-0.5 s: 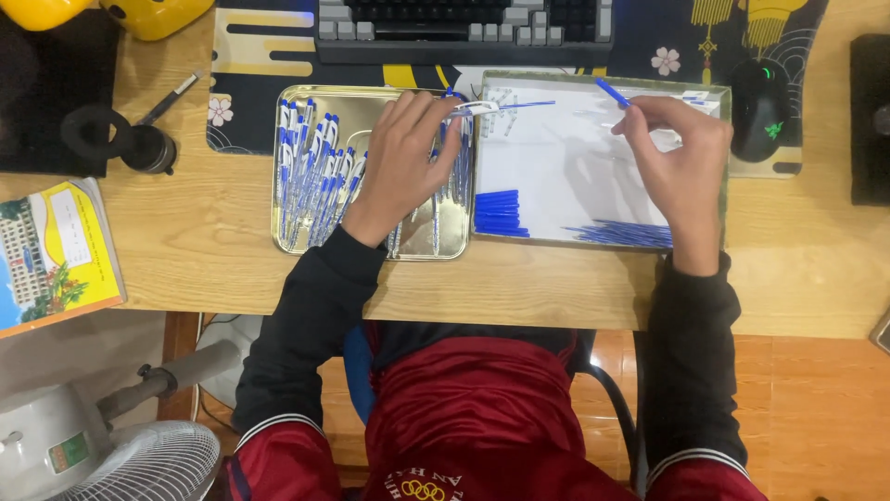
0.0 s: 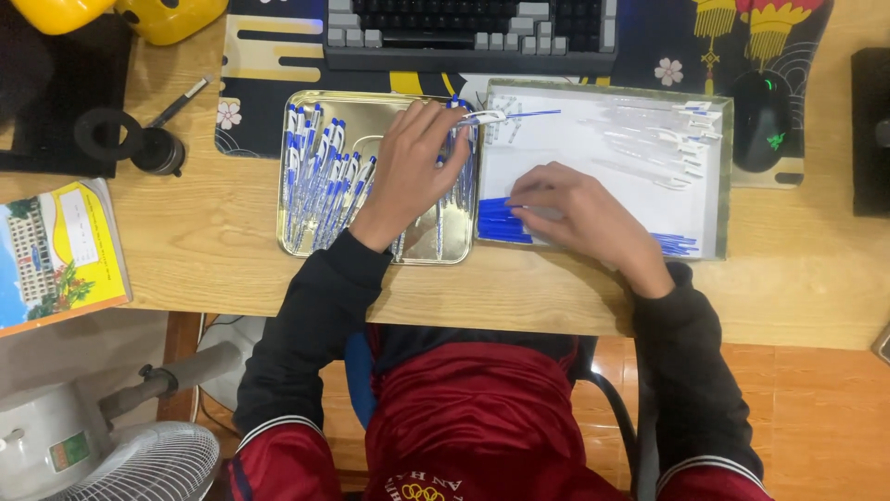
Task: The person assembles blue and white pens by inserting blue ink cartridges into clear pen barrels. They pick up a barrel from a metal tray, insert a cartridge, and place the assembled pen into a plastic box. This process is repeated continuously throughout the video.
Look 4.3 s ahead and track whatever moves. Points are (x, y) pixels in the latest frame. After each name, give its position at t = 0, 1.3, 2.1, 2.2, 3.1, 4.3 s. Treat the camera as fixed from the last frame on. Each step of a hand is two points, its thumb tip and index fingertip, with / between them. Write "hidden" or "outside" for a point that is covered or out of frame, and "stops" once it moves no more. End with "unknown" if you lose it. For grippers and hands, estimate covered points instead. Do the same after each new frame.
clear and white pen barrel: (484, 118) (484, 147) (490, 124) (489, 124) (490, 124) (497, 124)
thin blue ink cartridge: (533, 114) (528, 162) (572, 157) (560, 156) hidden (642, 220)
left hand: (467, 131)/(469, 120) (471, 142)/(500, 141) (449, 131)/(481, 112) (448, 132)/(479, 112) (451, 131)/(471, 110) (465, 136)/(479, 112)
right hand: (516, 217)/(508, 207) (541, 176)/(527, 159) (552, 151)/(552, 151) (538, 153)/(546, 153) (603, 216)/(603, 206) (737, 147)/(761, 106)

